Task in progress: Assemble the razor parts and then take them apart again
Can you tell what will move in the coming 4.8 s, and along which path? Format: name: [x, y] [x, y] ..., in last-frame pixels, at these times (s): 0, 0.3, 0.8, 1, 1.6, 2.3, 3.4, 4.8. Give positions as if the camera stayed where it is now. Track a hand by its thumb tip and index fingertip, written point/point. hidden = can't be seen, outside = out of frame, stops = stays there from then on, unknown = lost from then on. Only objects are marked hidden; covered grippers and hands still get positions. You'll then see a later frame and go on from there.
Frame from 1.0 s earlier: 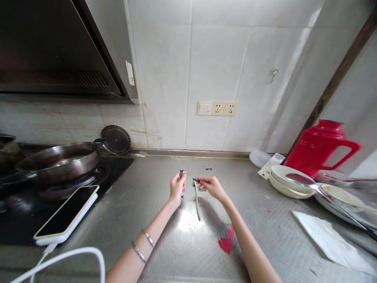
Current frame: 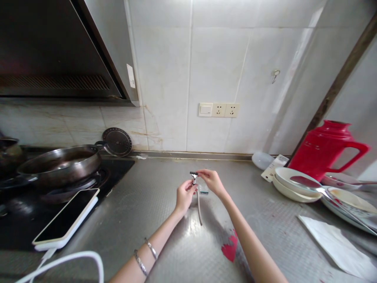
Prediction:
black and silver razor handle: [193, 185] [193, 185] [193, 185] [193, 185] [194, 186] [194, 187] [194, 188] [186, 188]
dark razor blade cartridge: [193, 173] [193, 173] [193, 173] [193, 174] [193, 174] [194, 174] [194, 175] [181, 173]
left hand: [198, 185]/[196, 181] [198, 185]/[197, 182] [198, 185]/[196, 182] [198, 185]/[196, 182] [198, 185]/[197, 182] [199, 186]/[197, 183] [199, 187]/[198, 184] [190, 181]/[187, 180]
right hand: [199, 174]/[195, 173] [199, 174]/[195, 173] [199, 174]/[195, 174] [199, 174]/[195, 174] [199, 175]/[195, 175] [201, 175]/[195, 175] [201, 176]/[196, 176] [188, 197]/[190, 199]

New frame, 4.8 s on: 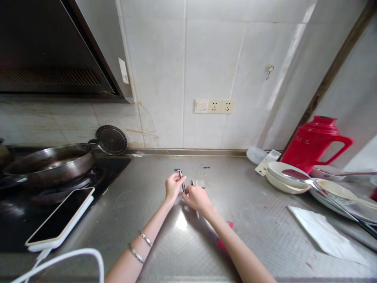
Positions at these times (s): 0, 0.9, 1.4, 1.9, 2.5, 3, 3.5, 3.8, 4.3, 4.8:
black and silver razor handle: [183, 184] [186, 191] stops
dark razor blade cartridge: [177, 170] [185, 179] stops
dark razor blade cartridge: [207, 167] [207, 167] [207, 167] [207, 167] [206, 166] [206, 165] [206, 165] [205, 162] [200, 181] [199, 181]
left hand: [186, 177]/[183, 176] [180, 175]/[181, 181] [180, 175]/[181, 181] [180, 174]/[180, 181] [180, 175]/[181, 182] [180, 174]/[181, 180] [180, 175]/[181, 180] [183, 175]/[183, 178] [194, 185]/[199, 176] [196, 183]/[197, 184]
right hand: [184, 193]/[187, 194] [188, 196]/[189, 199] [193, 187]/[194, 192] [214, 168]/[211, 167] [210, 166]/[209, 169] [211, 167]/[210, 168] [210, 167]/[209, 168] [210, 165]/[208, 166] [204, 184]/[201, 187] [203, 184]/[199, 183]

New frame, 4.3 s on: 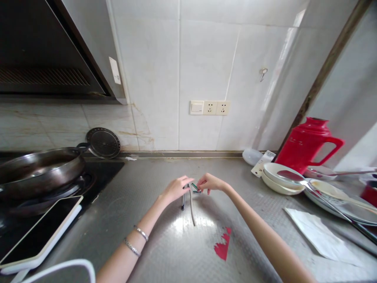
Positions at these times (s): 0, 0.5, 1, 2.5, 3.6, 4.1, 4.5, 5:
black and silver razor handle: [183, 200] [183, 200] [183, 200] [183, 200] [183, 200] [183, 200] [180, 204] [206, 196]
dark razor blade cartridge: [181, 184] [181, 184] [181, 184] [181, 184] [181, 184] [181, 184] [181, 184] [199, 177]
left hand: [190, 189]/[196, 181] [192, 188]/[193, 189] [191, 187]/[193, 187] [196, 194]/[196, 184] [197, 195]/[196, 184] [177, 171]/[178, 172] [169, 183]/[168, 191] [185, 203]/[182, 209]
right hand: [201, 188]/[197, 191] [200, 189]/[195, 187] [198, 187]/[197, 187] [201, 189]/[199, 191] [200, 189]/[199, 189] [189, 191]/[193, 197] [183, 199]/[184, 196] [204, 188]/[208, 196]

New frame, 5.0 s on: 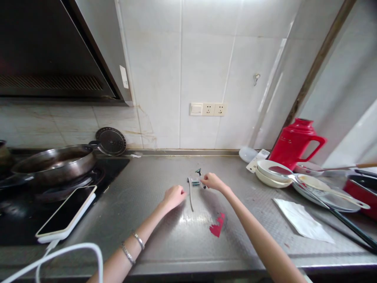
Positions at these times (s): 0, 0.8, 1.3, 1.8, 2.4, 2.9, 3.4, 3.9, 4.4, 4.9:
black and silver razor handle: [202, 180] [227, 189] stops
dark razor blade cartridge: [198, 171] [221, 178] stops
dark razor blade cartridge: [196, 182] [196, 182] [196, 182] [196, 182] [196, 181] [197, 182] [212, 185] [238, 182] [238, 186] [238, 186]
beige toothbrush: [190, 194] [193, 190] [212, 186] [238, 190] [236, 189] [233, 191] stops
clear plastic cartridge case: [196, 182] [196, 182] [196, 182] [196, 181] [196, 181] [197, 181] [212, 185] [238, 182] [238, 186] [237, 187]
left hand: [185, 192]/[183, 198] [192, 192]/[189, 195] [211, 191]/[207, 192] [194, 185]/[193, 177] [195, 185]/[196, 176] [197, 187]/[198, 175] [212, 193]/[213, 177] [190, 181]/[190, 175] [181, 181]/[182, 176] [174, 180]/[174, 183]
right hand: [203, 180]/[205, 187] [221, 184]/[225, 188] [209, 182]/[210, 189] [232, 182]/[234, 189] [230, 185]/[232, 190] [227, 178]/[229, 179] [215, 194]/[211, 182] [241, 188]/[237, 178] [242, 192]/[237, 181] [218, 176]/[223, 180]

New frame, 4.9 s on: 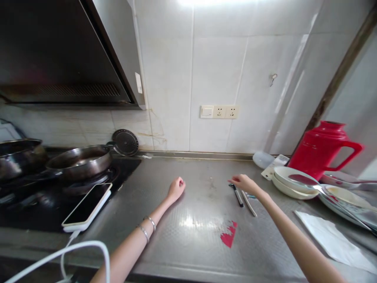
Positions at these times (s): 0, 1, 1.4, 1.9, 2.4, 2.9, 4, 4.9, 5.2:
black and silver razor handle: [237, 196] [237, 196] [237, 196] [237, 196] [237, 195] [237, 191] [190, 189] stops
dark razor blade cartridge: [232, 185] [232, 185] [232, 185] [232, 184] [232, 183] [232, 180] [189, 175] [187, 178] [187, 178]
left hand: [184, 182]/[183, 185] [185, 189]/[185, 191] [184, 189]/[184, 191] [185, 188]/[185, 191] [185, 188]/[185, 190] [185, 187]/[185, 190] [192, 183]/[192, 188] [189, 188]/[186, 192] [189, 190]/[187, 192]
right hand: [229, 181]/[235, 186] [205, 191]/[208, 197] [205, 191]/[208, 197] [225, 182]/[225, 188] [241, 197]/[240, 195] [239, 195]/[239, 195] [215, 190]/[215, 190] [246, 195]/[251, 200] [245, 198]/[248, 203]

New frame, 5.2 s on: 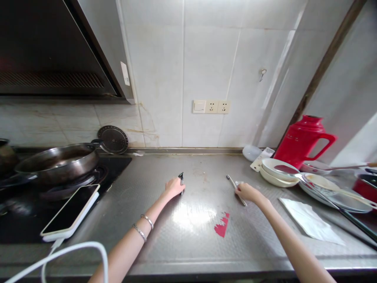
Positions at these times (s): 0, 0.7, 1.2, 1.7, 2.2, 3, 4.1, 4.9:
black and silver razor handle: [181, 185] [185, 185] [185, 185] [189, 188] stops
dark razor blade cartridge: [242, 186] [242, 186] [242, 186] [242, 186] [243, 185] [213, 189] [200, 184] [200, 184]
beige toothbrush: [236, 189] [197, 189] [195, 189] [199, 197] stops
clear plastic cartridge case: [239, 183] [239, 183] [239, 183] [239, 183] [243, 184] [214, 189] [200, 184] [200, 183]
left hand: [183, 186]/[181, 188] [187, 186]/[184, 188] [189, 184]/[183, 187] [179, 175]/[175, 183] [182, 176]/[178, 183] [212, 198]/[208, 185] [199, 189]/[196, 185] [186, 177]/[186, 177]
right hand: [237, 190]/[239, 195] [197, 189]/[198, 192] [194, 187]/[197, 191] [247, 188]/[236, 178] [248, 191]/[238, 181] [219, 197]/[212, 185] [224, 195]/[217, 183] [222, 186]/[219, 183]

